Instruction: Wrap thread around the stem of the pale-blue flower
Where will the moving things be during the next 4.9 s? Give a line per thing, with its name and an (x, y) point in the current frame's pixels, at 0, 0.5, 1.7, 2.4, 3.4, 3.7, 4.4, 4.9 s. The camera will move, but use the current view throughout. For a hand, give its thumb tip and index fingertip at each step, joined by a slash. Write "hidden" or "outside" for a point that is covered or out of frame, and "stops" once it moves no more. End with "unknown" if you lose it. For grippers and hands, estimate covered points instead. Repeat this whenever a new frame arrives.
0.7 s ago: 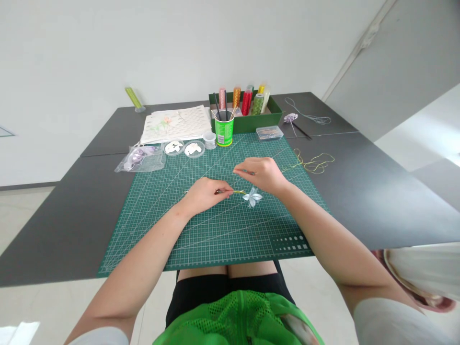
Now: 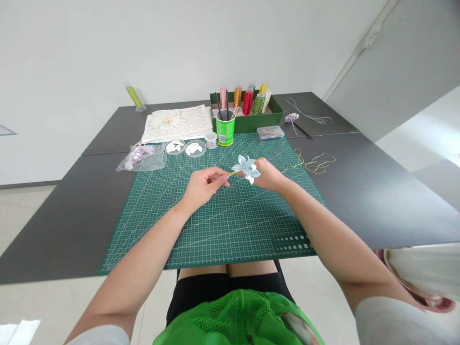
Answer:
pale-blue flower on a stem: (241, 171) (224, 154) (233, 181) (246, 194) (225, 154) (218, 151) (222, 159) (235, 175)
left hand: (229, 176)/(231, 179) (217, 165)/(219, 169) (227, 183)/(229, 188) (233, 196)/(235, 200) (219, 165)/(220, 171) (214, 163)/(216, 168) (215, 169)/(216, 173) (224, 179)/(225, 186)
right hand: (240, 174)/(245, 181) (234, 180)/(239, 188) (233, 175)/(232, 178) (234, 173)/(232, 177) (233, 175)/(238, 181) (232, 174)/(232, 179) (231, 176)/(231, 181) (234, 171)/(231, 172)

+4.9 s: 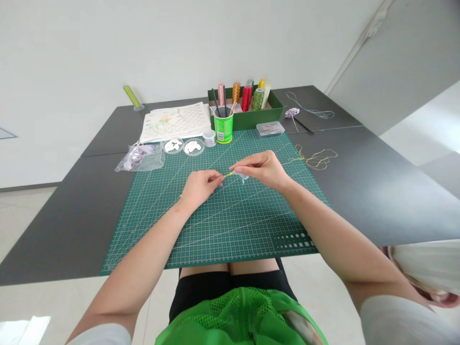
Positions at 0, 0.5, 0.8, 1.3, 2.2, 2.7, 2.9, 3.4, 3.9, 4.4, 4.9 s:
pale-blue flower on a stem: (234, 173) (244, 188) (246, 192) (242, 172) (220, 148) (210, 145) (207, 145) (215, 148) (221, 152) (220, 150) (224, 161)
yellow-green thread: (308, 160) (308, 160) (309, 160) (308, 160) (307, 160) (298, 157) (309, 159) (321, 158) (305, 159) stops
left hand: (223, 178)/(224, 185) (230, 188)/(232, 192) (232, 191)/(234, 194) (230, 181)/(232, 178) (213, 163)/(214, 159) (207, 158)/(207, 153) (206, 157)/(206, 153) (210, 161)/(210, 156) (215, 165)/(217, 159) (213, 164)/(215, 159) (216, 171)/(220, 168)
right hand: (232, 170)/(229, 170) (233, 168)/(229, 167) (233, 167)/(229, 166) (234, 169)/(236, 172) (243, 156)/(241, 160) (291, 141)/(290, 140) (328, 137)/(324, 133) (292, 141)/(285, 131) (221, 170)/(213, 157) (223, 168)/(218, 170) (224, 173)/(220, 176)

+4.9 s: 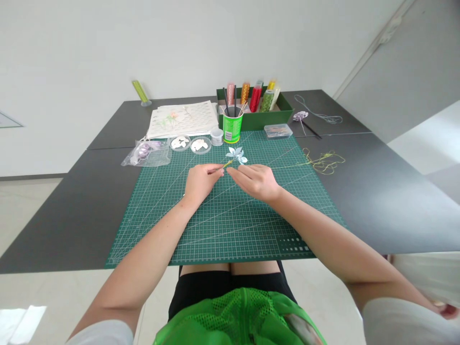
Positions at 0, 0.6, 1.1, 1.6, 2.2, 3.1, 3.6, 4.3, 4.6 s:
pale-blue flower on a stem: (232, 160) (240, 179) (252, 187) (249, 182) (254, 189) (246, 168) (235, 154) stops
left hand: (223, 170)/(227, 167) (232, 182)/(237, 182) (237, 189)/(242, 188) (235, 188)/(241, 188) (238, 190)/(242, 190) (234, 175)/(236, 169) (227, 165)/(229, 160) (232, 169)/(234, 164) (233, 173)/(235, 168)
right hand: (232, 172)/(227, 175) (239, 167)/(240, 173) (244, 164)/(242, 167) (245, 164)/(242, 169) (246, 162)/(243, 166) (242, 171)/(245, 177) (236, 171)/(227, 158) (233, 158)/(233, 164) (234, 157)/(234, 163)

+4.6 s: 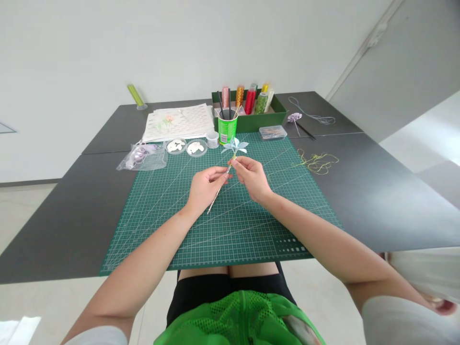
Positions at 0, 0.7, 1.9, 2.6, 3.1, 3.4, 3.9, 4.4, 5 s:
left hand: (229, 175)/(231, 170) (225, 176)/(228, 174) (225, 178)/(225, 180) (226, 178)/(228, 181) (227, 172)/(233, 169) (222, 169)/(226, 178) (223, 176)/(221, 190) (225, 166)/(227, 171) (227, 171)/(230, 180)
right hand: (229, 159)/(229, 166) (229, 162)/(229, 169) (229, 162)/(229, 169) (230, 161)/(230, 168) (234, 155)/(234, 163) (229, 160)/(230, 166) (227, 166)/(228, 174) (231, 161)/(230, 169) (231, 163)/(232, 175)

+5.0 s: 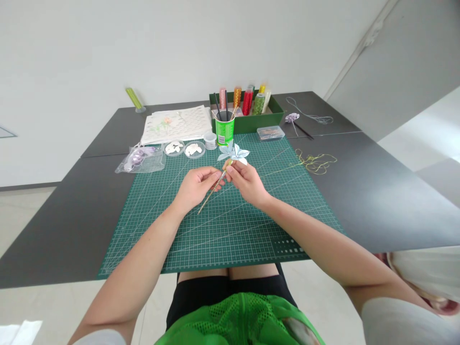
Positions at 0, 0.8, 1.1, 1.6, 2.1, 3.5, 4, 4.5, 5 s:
left hand: (224, 173)/(227, 181) (223, 176)/(231, 172) (226, 176)/(229, 168) (222, 171)/(225, 172) (223, 170)/(223, 172) (224, 173)/(229, 176) (226, 176)/(227, 177) (224, 173)/(224, 167) (223, 173)/(223, 179)

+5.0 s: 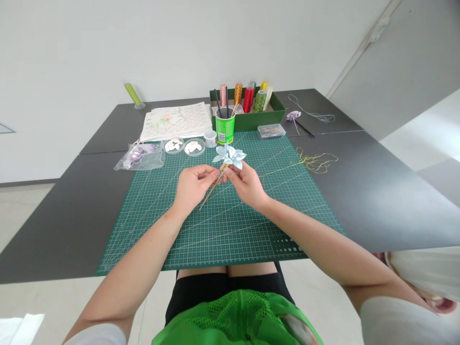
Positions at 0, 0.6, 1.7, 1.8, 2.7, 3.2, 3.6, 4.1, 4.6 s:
pale-blue flower on a stem: (227, 163) (234, 157) (232, 161) (232, 161) (234, 159) (236, 159) (237, 161) (238, 163) (234, 158)
left hand: (222, 171)/(223, 178) (222, 167)/(224, 172) (218, 171)/(217, 179) (219, 170)/(218, 179) (220, 172)/(226, 168) (222, 172)/(226, 168) (223, 173)/(223, 173) stops
right hand: (224, 168)/(226, 177) (228, 162)/(226, 167) (224, 167)/(225, 178) (225, 165)/(224, 176) (225, 165)/(227, 174) (226, 165)/(230, 175) (226, 164)/(225, 170) (220, 168)/(225, 172) (225, 165)/(224, 167)

